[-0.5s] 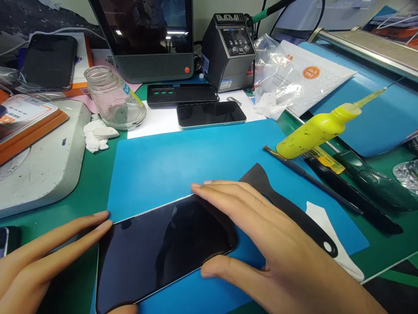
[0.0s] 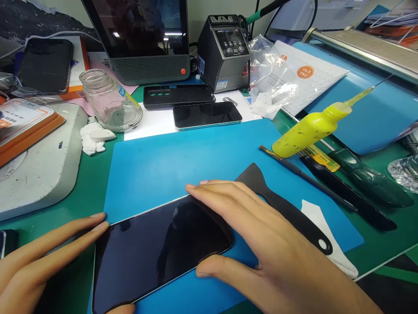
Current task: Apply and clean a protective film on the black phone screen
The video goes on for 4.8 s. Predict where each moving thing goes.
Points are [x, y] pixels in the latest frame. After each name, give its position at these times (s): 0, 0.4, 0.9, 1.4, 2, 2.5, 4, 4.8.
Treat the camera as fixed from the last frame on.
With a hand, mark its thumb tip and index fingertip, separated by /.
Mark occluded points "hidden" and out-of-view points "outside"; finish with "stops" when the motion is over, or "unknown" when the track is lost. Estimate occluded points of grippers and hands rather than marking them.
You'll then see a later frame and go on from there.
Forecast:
black phone with clear screen film: [160, 250] [164, 252] [165, 240] [164, 255] [164, 260] [167, 261] [161, 268] [164, 262]
right hand: [194, 257]/[184, 190] [195, 260]/[186, 188] [188, 287]/[202, 163] [249, 228]/[196, 200] [216, 239]/[207, 197] [214, 227]/[206, 194] [215, 231]/[204, 198] [214, 233]/[204, 201]

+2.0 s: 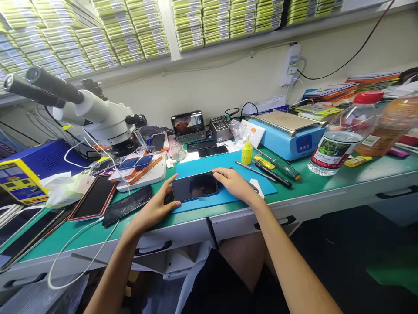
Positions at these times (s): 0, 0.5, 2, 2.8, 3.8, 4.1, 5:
left hand: [182, 201]/[178, 176] [175, 185]/[180, 180] [175, 187]/[177, 181] [175, 186]/[178, 181] [177, 187]/[178, 183] [177, 187]/[179, 183] [180, 187]/[179, 186]
right hand: [207, 175]/[207, 171] [207, 175]/[207, 172] [207, 174]/[206, 173] [207, 174]/[206, 174] [207, 177]/[207, 175] [207, 177]/[207, 174] [203, 184]/[208, 176]

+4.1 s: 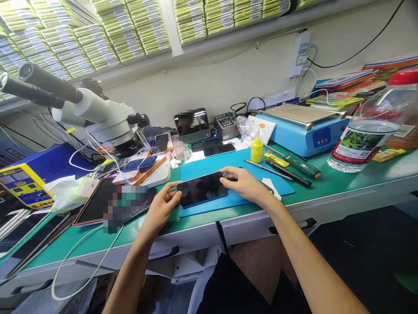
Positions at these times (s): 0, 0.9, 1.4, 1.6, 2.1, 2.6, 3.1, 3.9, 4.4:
left hand: [183, 190]/[185, 185] [186, 189]/[185, 188] [190, 190]/[183, 189] [190, 193]/[183, 188] [189, 195]/[182, 187] [188, 198]/[183, 183] [187, 197]/[187, 191] [185, 194]/[181, 189] [188, 192]/[183, 183]
right hand: [215, 178]/[215, 175] [211, 185]/[216, 177] [203, 188]/[214, 174] [198, 189]/[213, 170] [202, 187]/[213, 170] [217, 186]/[213, 173] [211, 184]/[213, 174] [223, 182]/[214, 175] [219, 177]/[211, 177]

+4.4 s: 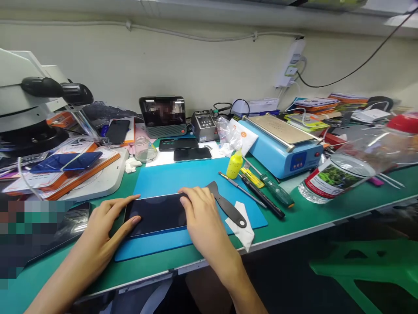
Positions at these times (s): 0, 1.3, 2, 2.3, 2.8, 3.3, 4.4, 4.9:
left hand: [136, 216]/[136, 195] [120, 239]/[135, 208] [118, 234]/[137, 211] [118, 233]/[137, 207] [116, 232]/[136, 208] [116, 222]/[131, 207] [128, 231]/[125, 192] [129, 230]/[126, 190]
right hand: [183, 197]/[174, 193] [187, 192]/[178, 187] [155, 219]/[168, 189] [159, 222]/[167, 191] [161, 218]/[168, 190] [159, 208]/[170, 194] [161, 224]/[166, 188] [165, 217]/[169, 188]

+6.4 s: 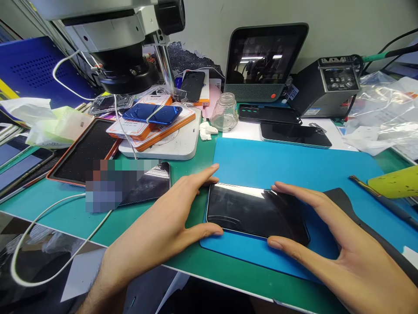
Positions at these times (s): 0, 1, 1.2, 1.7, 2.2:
left hand: [220, 226]/[216, 164] [199, 201]/[211, 197] [201, 202]/[213, 196] [199, 203]/[213, 199] [200, 205]/[213, 200]

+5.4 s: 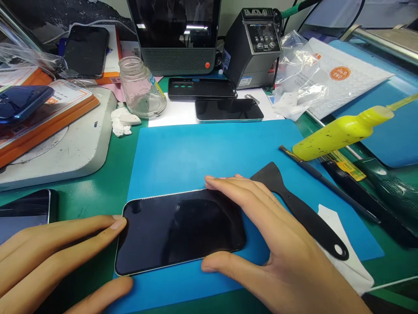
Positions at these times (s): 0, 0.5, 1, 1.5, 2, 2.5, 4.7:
black phone with clear screen film: [181, 229] [183, 225] [187, 224] [188, 223] [188, 223] [184, 228] [179, 247]
right hand: [202, 244]/[204, 183] [205, 237]/[206, 181] [208, 234]/[209, 179] [213, 237]/[212, 183] [206, 234]/[208, 178] [203, 239]/[204, 178] unknown

